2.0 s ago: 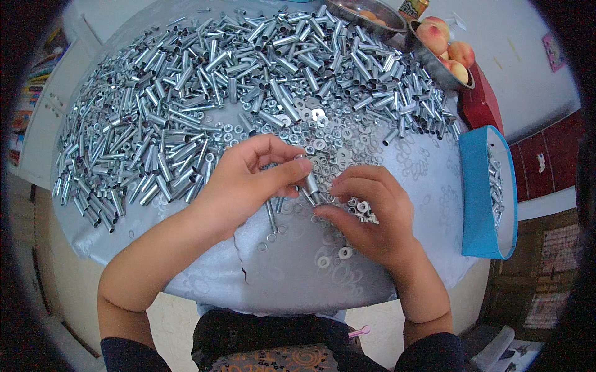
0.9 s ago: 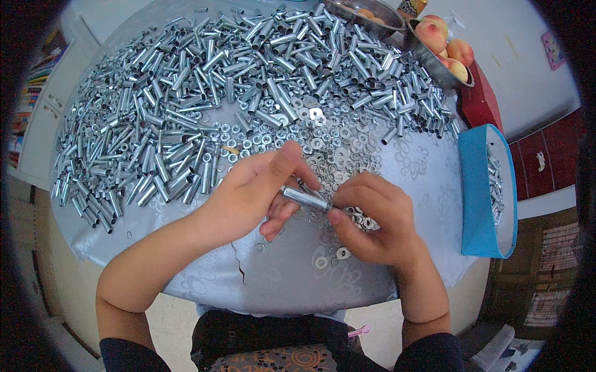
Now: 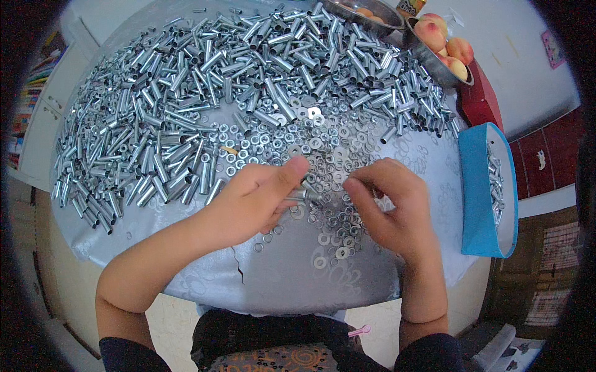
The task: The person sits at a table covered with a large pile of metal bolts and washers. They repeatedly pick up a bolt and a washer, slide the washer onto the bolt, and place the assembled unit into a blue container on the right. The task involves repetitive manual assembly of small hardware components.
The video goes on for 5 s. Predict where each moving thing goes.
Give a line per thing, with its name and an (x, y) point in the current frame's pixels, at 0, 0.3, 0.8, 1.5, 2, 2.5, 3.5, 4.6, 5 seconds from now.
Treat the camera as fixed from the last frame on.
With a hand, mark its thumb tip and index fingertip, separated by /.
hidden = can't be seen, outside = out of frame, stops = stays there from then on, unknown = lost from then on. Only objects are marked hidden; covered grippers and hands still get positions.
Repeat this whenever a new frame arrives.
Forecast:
small lock washer: hidden hidden hidden (326, 197) (320, 200) (313, 200) (315, 199) (311, 186) hidden
hex nut: hidden hidden hidden hidden hidden hidden hidden (326, 171) (321, 192)
right hand: (350, 194)/(354, 185) (345, 194)/(345, 183) (346, 192)/(348, 181) (331, 207)/(338, 187) (327, 215)/(331, 195) (348, 191)/(356, 172) (343, 191)/(345, 177) (330, 186)/(338, 167) (324, 205)/(327, 184)

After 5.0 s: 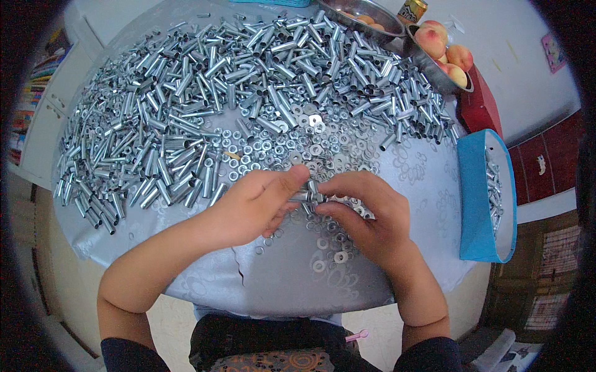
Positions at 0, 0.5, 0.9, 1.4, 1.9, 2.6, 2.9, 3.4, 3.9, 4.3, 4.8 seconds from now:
metal bolt with sleeve: (301, 197) (307, 202) (313, 209) (308, 206) (307, 205) (310, 205) (307, 205) (307, 206) (310, 210) stops
hex nut: (320, 197) (323, 202) (329, 214) (323, 210) (324, 205) (327, 207) (322, 207) (323, 209) (324, 211) stops
left hand: (302, 170)/(288, 215) (307, 192)/(294, 195) (311, 191)/(300, 199) (306, 186)/(296, 199) (305, 195)/(300, 195) (306, 190)/(293, 199) (307, 191)/(296, 200) (308, 193)/(295, 202) stops
right hand: (323, 210)/(326, 189) (342, 186)/(332, 178) (315, 224)/(315, 197) (320, 229)/(324, 199) (315, 221)/(322, 200) (320, 218)/(325, 194) (314, 223)/(322, 192) (319, 228)/(324, 193) (320, 228)/(325, 202) (321, 228)/(326, 206) (318, 224)/(330, 206)

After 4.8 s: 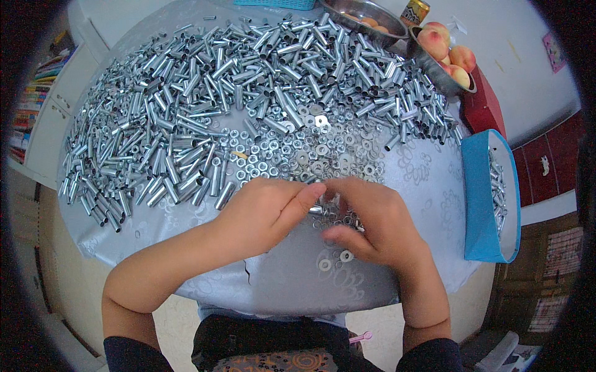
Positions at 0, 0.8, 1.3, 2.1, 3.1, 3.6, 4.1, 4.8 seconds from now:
left hand: (315, 193)/(304, 204) (317, 203)/(311, 204) (318, 201)/(313, 205) (318, 206)/(312, 208) (322, 232)/(292, 220) (314, 211)/(299, 207) (314, 214)/(290, 205) (303, 176)/(288, 168)
right hand: (324, 222)/(335, 205) (322, 235)/(329, 215) (324, 234)/(328, 216) (321, 229)/(331, 217) (320, 234)/(327, 230) (313, 221)/(328, 213) (328, 194)/(344, 237) (464, 128)/(459, 137)

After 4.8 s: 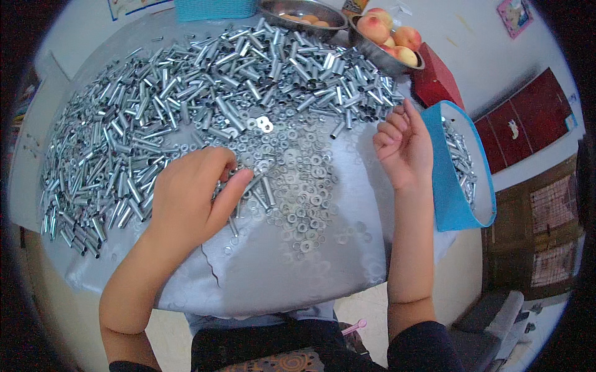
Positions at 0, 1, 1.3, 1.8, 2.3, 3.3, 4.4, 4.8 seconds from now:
long threaded bolt: (253, 183) (246, 189) (247, 187) (255, 184) (251, 191) (270, 186) (261, 160) (262, 162)
metal sleeve tube: (268, 193) (266, 191) (271, 193) (281, 174) (269, 185) (272, 185) (261, 160) (262, 162)
left hand: (246, 176)/(232, 170) (248, 199)/(238, 187) (244, 195)/(237, 185) (246, 196)/(240, 186) (251, 199)/(245, 189) (263, 205)/(270, 176) (242, 168)/(248, 158) (246, 171)/(248, 159)
right hand: (409, 102)/(404, 112) (282, 206)/(273, 189) (288, 196)/(274, 184) (295, 182)/(289, 168) (290, 189)/(282, 176) (288, 179)/(289, 167) (300, 187)/(302, 175) (299, 194)/(300, 175)

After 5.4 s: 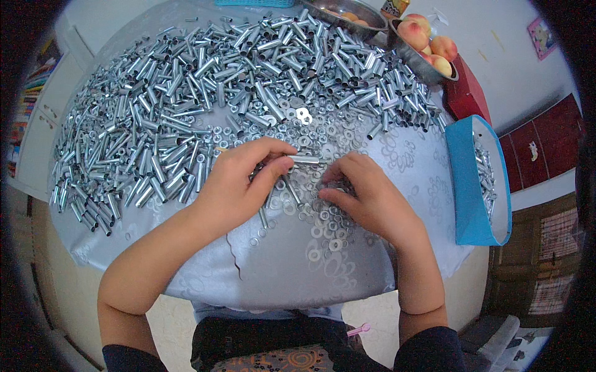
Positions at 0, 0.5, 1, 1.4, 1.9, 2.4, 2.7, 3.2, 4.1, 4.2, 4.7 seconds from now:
long threaded bolt: (304, 160) (303, 160) (303, 159) (305, 159) (305, 156) (300, 150) (299, 148) (297, 146) (308, 156) (306, 156) (312, 161)
metal sleeve tube: (305, 160) (304, 160) (304, 159) (305, 159) (304, 156) (299, 150) (298, 148) (296, 146) (307, 156) (305, 156) (311, 161)
left hand: (288, 164)/(290, 153) (285, 163)/(290, 153) (285, 162)/(288, 153) (284, 162)/(289, 154) (282, 154)/(290, 149) (279, 148)/(287, 146) unknown
right hand: (329, 193)/(335, 179) (329, 192)/(331, 179) (330, 191)/(331, 177) (341, 175)/(345, 159) (339, 177)/(340, 161) (325, 184)/(316, 167) (326, 185)/(317, 169) (346, 164)/(345, 153) (337, 166)/(341, 153) (336, 166)/(340, 153) (330, 173)/(333, 155)

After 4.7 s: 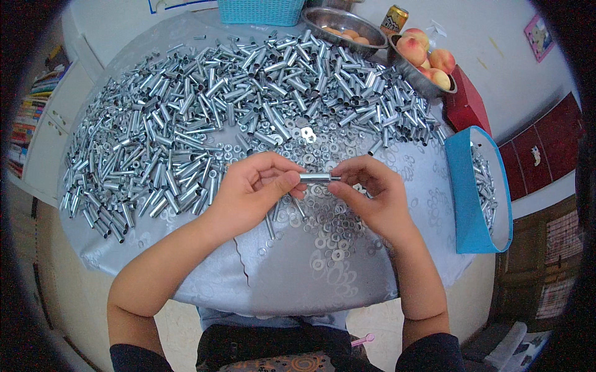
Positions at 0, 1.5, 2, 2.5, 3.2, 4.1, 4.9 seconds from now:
long threaded bolt: (316, 178) (311, 173) (311, 174) (305, 161) (292, 144) (312, 173) (309, 175)
metal sleeve tube: (315, 178) (311, 173) (310, 174) (305, 161) (292, 144) (311, 173) (308, 175)
flat metal washer: (331, 178) (327, 172) (326, 173) (321, 158) (307, 139) (328, 172) (325, 178)
left hand: (294, 176)/(301, 172) (290, 169)/(298, 169) (289, 169)/(297, 170) (281, 157)/(290, 159) (270, 146)/(280, 148) (288, 169)/(298, 168) (289, 173)/(296, 169)
right hand: (332, 188)/(335, 172) (339, 182)/(340, 167) (335, 185)/(338, 167) (326, 218)/(323, 201) (313, 202)/(303, 188) (336, 183)/(338, 163) (331, 183)/(329, 175)

